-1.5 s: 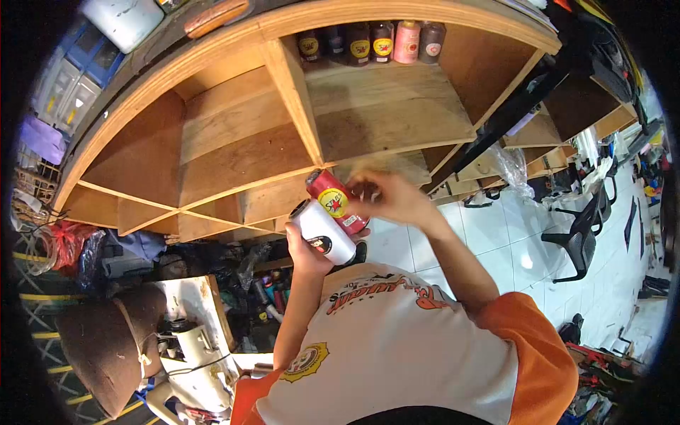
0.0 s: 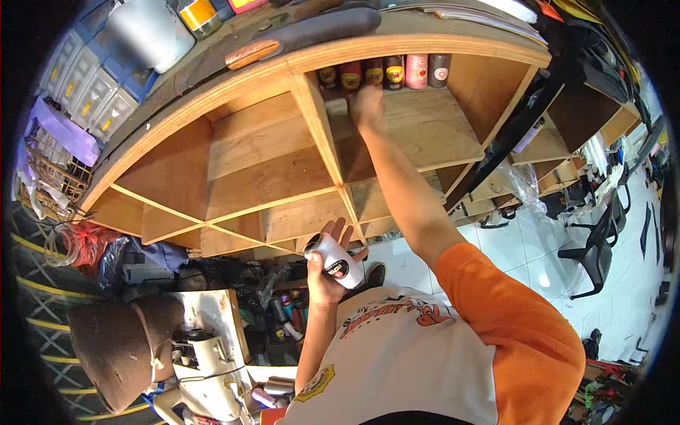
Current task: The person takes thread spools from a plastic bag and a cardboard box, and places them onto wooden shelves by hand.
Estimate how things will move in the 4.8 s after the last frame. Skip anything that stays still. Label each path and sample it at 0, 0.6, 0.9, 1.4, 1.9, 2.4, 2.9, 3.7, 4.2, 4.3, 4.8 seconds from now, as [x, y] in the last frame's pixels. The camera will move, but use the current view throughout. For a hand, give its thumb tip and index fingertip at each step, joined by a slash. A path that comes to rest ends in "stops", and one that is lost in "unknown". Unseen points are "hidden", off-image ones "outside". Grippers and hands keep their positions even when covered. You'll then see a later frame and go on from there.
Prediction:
white thread spool with black label: [335, 262] [329, 253] [336, 230] [376, 131] [331, 88] stops
lavender thread spool: hidden hidden hidden hidden hidden hidden [514, 382] [522, 387] [499, 315] [497, 305] [487, 257]
mint green thread spool: hidden hidden hidden hidden hidden hidden [491, 366] [491, 366] [491, 366] [489, 363] [510, 364]
left hand: [313, 257]/[333, 224] [302, 243]/[326, 223] [299, 228]/[323, 202] [366, 234]/[341, 196] [357, 240]/[330, 206] [368, 236]/[356, 207] [464, 265]/[472, 257] [494, 337]/[499, 334] [489, 313]/[486, 310] [489, 304]/[487, 299] [481, 260]/[479, 252]
right hand: [358, 88]/[367, 85] [362, 95]/[370, 91] [371, 192]/[375, 185] [396, 129]/[389, 95] [334, 72]/[326, 52] [343, 77]/[334, 52] [515, 296]/[519, 290] [496, 394]/[512, 390] [501, 365]/[497, 372] [498, 363]/[491, 376] [520, 370]/[519, 379]

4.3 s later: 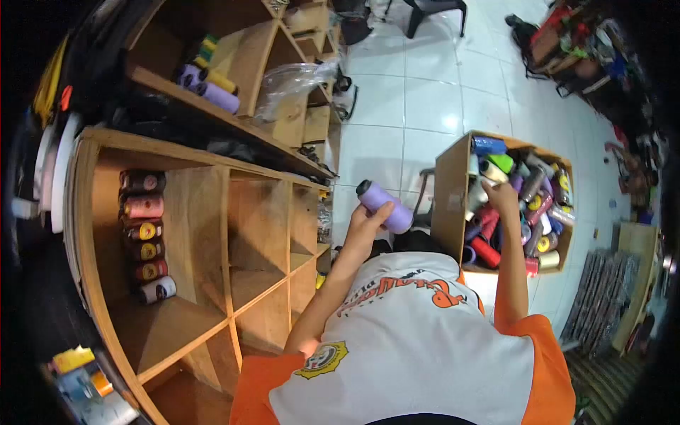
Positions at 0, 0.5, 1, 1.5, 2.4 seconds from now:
lavender thread spool: [385, 207] [317, 210] [290, 166] [286, 69] [290, 50]
mint green thread spool: [477, 195] [486, 182] [366, 89] [257, 24] [197, 69]
left hand: [387, 204]/[385, 196] [326, 207]/[324, 197] [295, 166]/[297, 154] [294, 74]/[289, 76] [292, 54]/[288, 64]
right hand: [482, 183]/[496, 192] [502, 168]/[514, 167] [409, 90]/[384, 87] [270, 34]/[257, 42] [213, 72]/[200, 64]

